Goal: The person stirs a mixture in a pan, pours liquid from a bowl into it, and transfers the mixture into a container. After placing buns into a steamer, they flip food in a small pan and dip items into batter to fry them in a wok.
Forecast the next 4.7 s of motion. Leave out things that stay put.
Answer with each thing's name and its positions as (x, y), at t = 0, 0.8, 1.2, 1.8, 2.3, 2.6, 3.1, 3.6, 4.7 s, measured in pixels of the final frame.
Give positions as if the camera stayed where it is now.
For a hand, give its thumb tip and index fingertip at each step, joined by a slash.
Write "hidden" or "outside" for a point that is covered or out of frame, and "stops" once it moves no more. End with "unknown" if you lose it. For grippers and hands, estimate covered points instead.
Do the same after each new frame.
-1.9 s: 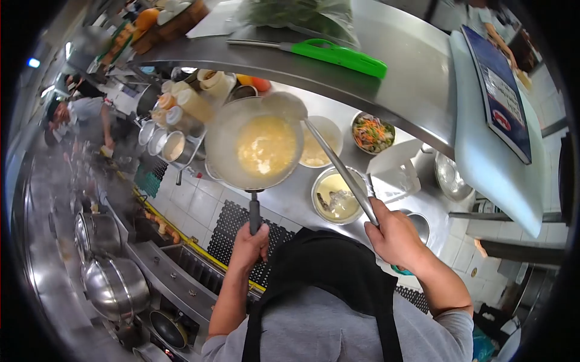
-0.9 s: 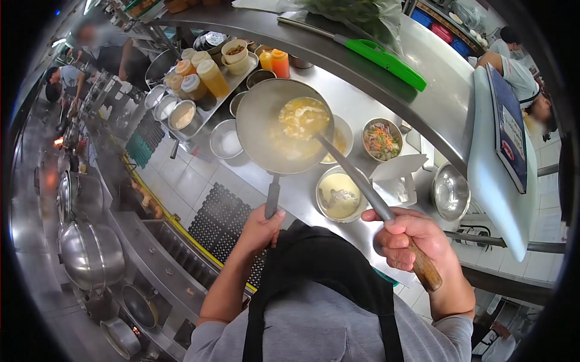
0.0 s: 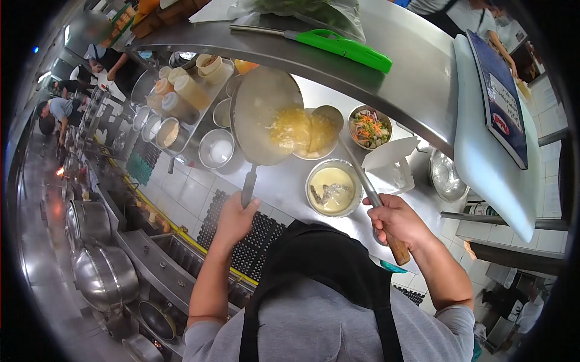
silver wok with black handle: (267, 116) (281, 117) (263, 138) (412, 248) outside outside outside outside outside
long metal ladle with wooden grip: (360, 170) (352, 173) (311, 201) (405, 347) outside outside outside hidden outside
left hand: (256, 201)/(248, 206) (271, 203)/(256, 209) (268, 221)/(263, 232) (320, 278)/(315, 265) outside outside outside outside outside
right hand: (372, 213)/(365, 206) (371, 229)/(375, 208) (329, 253)/(328, 244) outside outside outside outside outside outside

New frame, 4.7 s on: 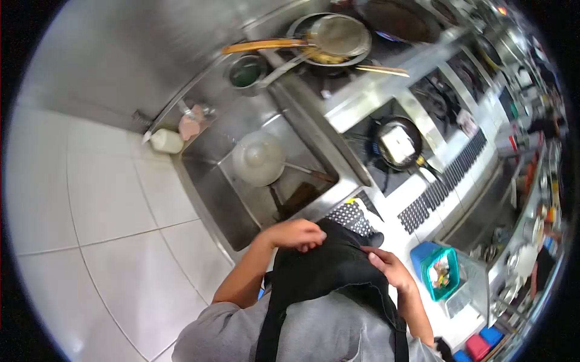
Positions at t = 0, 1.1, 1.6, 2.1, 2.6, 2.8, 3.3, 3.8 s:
bamboo basket with two white buns: hidden (543, 209) (543, 209) (544, 208) hidden hidden hidden (508, 28)
domed steel steamer lid: (505, 29) (505, 29) (505, 29) (505, 29) (505, 28) (501, 29) (493, 9) (490, 5)
left hand: (324, 237)/(317, 245) (532, 187)/(528, 186) unknown
right hand: (365, 255)/(361, 245) (539, 191)/(537, 188) (546, 211)/(544, 215) (544, 216)/(543, 220) unknown

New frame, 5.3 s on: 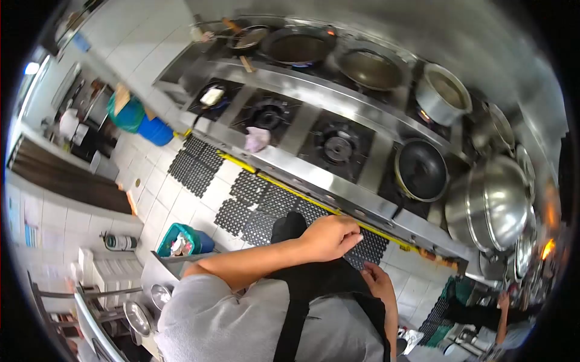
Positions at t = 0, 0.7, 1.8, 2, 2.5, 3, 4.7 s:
small empty steel bowl: (161, 296) (161, 296) (161, 296) (159, 294) outside outside hidden
left hand: (360, 238)/(354, 236) (142, 220)/(144, 221) (172, 306)/(180, 303) (164, 300)/(170, 302) outside outside (116, 249)/(120, 255)
right hand: (363, 273)/(365, 265) (174, 206)/(178, 208) (180, 150)/(182, 151) (184, 180)/(187, 180) (200, 199)/(202, 197) (194, 204)/(196, 203) (195, 112)/(195, 116)

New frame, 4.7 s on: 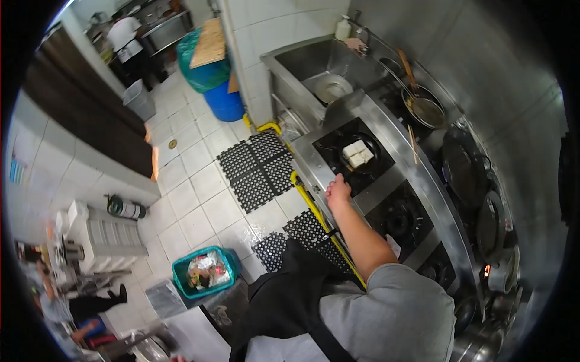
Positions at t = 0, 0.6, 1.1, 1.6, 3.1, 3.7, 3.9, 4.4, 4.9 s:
small black frying pan with square cakes: (357, 154) (362, 71) (320, 54) (319, 62) (296, 67) (336, 108) (347, 143) (356, 151) (358, 150)
left hand: (181, 342)/(180, 341) (194, 219)/(192, 222) (172, 138)/(172, 143) (177, 139)/(177, 141) (173, 111)/(173, 114) (195, 104)/(195, 107) (193, 106)/(192, 109) (176, 110)/(174, 113) (182, 113)/(180, 116)
right hand: (340, 174)/(337, 180) (338, 86)/(335, 94) (298, 65)/(299, 71) (299, 68)/(296, 73) (267, 74)/(261, 77) (288, 109)/(280, 112) (305, 142)/(296, 146) (324, 156)/(317, 158) (327, 157)/(318, 161)

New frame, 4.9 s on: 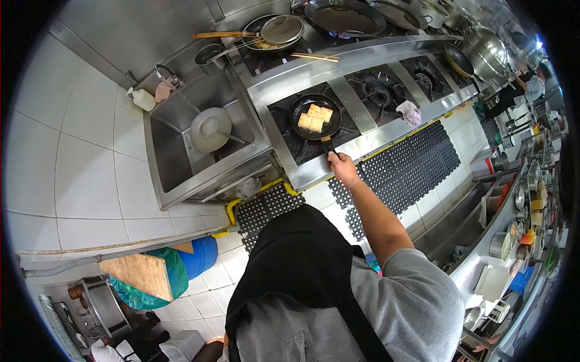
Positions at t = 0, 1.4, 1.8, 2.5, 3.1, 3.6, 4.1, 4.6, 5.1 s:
steel pot of batter: (501, 245) (501, 245) (501, 245) (501, 245) (501, 245) (501, 245) (504, 235) (508, 179) (492, 154)
left hand: (235, 314)/(237, 316) (175, 83)/(175, 82) (171, 84)/(167, 75) (177, 108)/(180, 99) (333, 201)/(321, 192) (428, 193)/(422, 186) (423, 133)/(420, 138) (414, 127)/(410, 132) (428, 153)/(420, 155)
right hand: (330, 152)/(330, 162) (300, 227)/(303, 231) (291, 258)/(294, 265) (334, 261)/(338, 266) (410, 261)/(409, 266) (501, 247)/(496, 249) (505, 245)/(504, 245) (515, 190)/(514, 186) (503, 160)/(501, 155)

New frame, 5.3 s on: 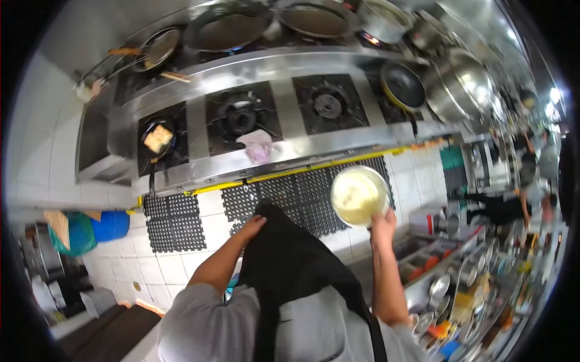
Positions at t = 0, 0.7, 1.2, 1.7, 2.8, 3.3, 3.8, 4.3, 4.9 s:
steel pot of batter: (360, 196) (269, 109) (280, 98) (276, 106) (267, 91) (261, 69) (254, 46) (237, 25) (216, 88)
batter-coated shrimp: hidden hidden hidden hidden (260, 100) (254, 43) (248, 18) outside (220, 5)
left hand: (266, 218)/(264, 219) (249, 113)/(247, 108) (248, 94)/(254, 94) (252, 104)/(249, 106) (240, 87)/(234, 89) (228, 66)/(240, 72) (220, 44)/(234, 52) (207, 24)/(218, 33) (185, 96)/(197, 98)
right hand: (377, 211)/(377, 208) (296, 108)/(300, 106) (273, 103)/(273, 102) (277, 104)/(274, 104) (267, 98)/(263, 96) (261, 33)/(255, 29) (253, 5)/(250, 4) outside outside

